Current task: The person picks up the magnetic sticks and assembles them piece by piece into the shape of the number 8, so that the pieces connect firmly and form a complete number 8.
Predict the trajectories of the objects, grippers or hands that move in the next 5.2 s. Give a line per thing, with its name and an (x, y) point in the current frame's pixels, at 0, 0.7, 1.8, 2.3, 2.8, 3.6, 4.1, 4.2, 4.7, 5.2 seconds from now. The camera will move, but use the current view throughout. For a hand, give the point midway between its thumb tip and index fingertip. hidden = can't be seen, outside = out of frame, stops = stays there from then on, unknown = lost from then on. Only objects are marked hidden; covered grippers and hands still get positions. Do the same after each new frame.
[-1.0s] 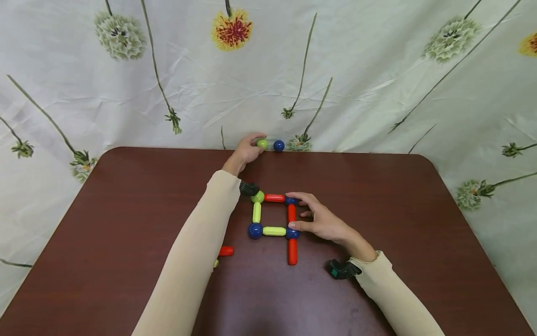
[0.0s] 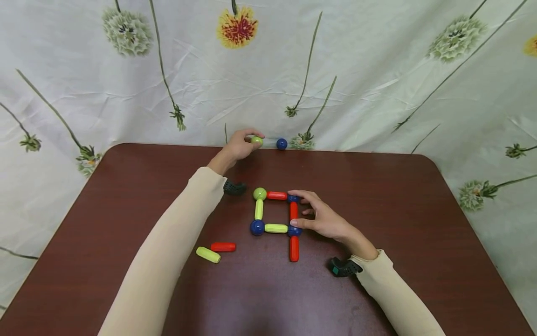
green magnetic ball: (257, 141) (253, 181) (278, 268) (285, 272) (291, 274) stops
left hand: (252, 141) (248, 183) (273, 271) (279, 276) (285, 277) (287, 275) (283, 270) (280, 265) (263, 251) (230, 250)

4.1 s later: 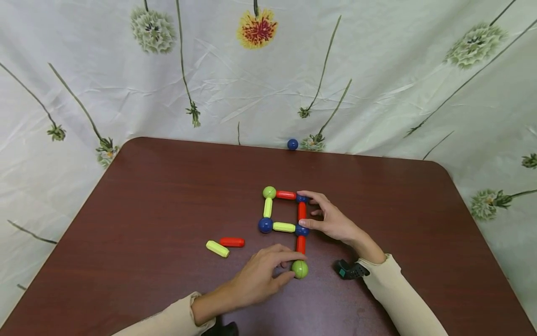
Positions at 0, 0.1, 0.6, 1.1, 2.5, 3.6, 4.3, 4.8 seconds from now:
red magnetic stick: (232, 243) (232, 243) (232, 243) (232, 243) (234, 236) (240, 238) (252, 239) (256, 243)
left hand: (290, 267) (288, 262) (271, 248) (239, 245) (222, 241) (231, 244) (244, 245) (251, 250)

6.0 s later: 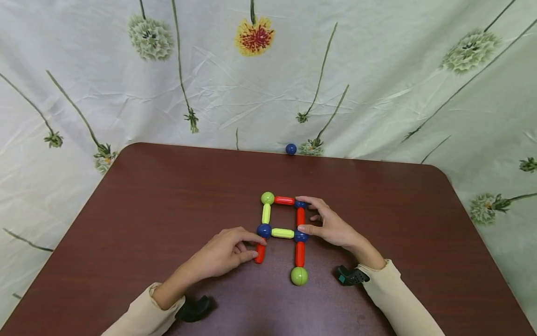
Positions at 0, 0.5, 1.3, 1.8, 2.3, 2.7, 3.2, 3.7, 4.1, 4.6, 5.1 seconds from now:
blue magnetic ball: (290, 149) (290, 149) (290, 149) (291, 148) (291, 149) (291, 149) (289, 150) (288, 150) (287, 148) (280, 166) (262, 202)
left hand: (250, 250) (255, 199) (274, 148) (280, 145) (283, 148) (283, 149) (282, 150) (281, 149) (279, 148) (271, 168) (254, 204)

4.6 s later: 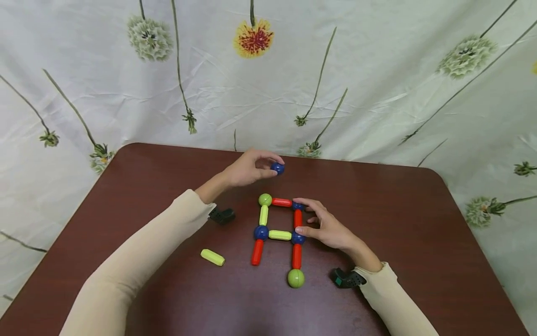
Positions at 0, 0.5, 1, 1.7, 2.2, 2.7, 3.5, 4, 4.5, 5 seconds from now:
blue magnetic ball: (278, 168) (260, 203) (250, 248) (250, 271) stops
left hand: (269, 169) (251, 206) (241, 248) (244, 273) (245, 274) (246, 271) (240, 265) (217, 260) (206, 259) (209, 255)

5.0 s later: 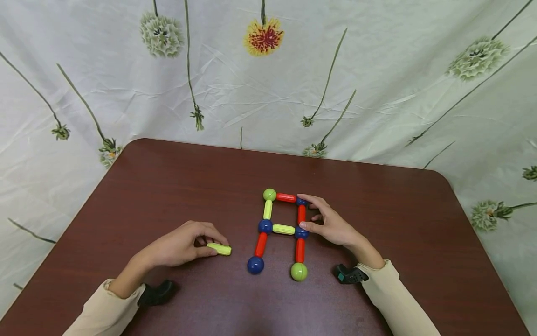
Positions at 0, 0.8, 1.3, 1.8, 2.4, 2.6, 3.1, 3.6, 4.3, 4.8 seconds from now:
yellow-green magnetic stick: (219, 248) (251, 256) (268, 260) (276, 267) stops
left hand: (214, 251) (245, 259) (262, 263) (268, 270) (271, 271) (270, 272) (269, 272) (268, 272) (248, 241) (249, 242)

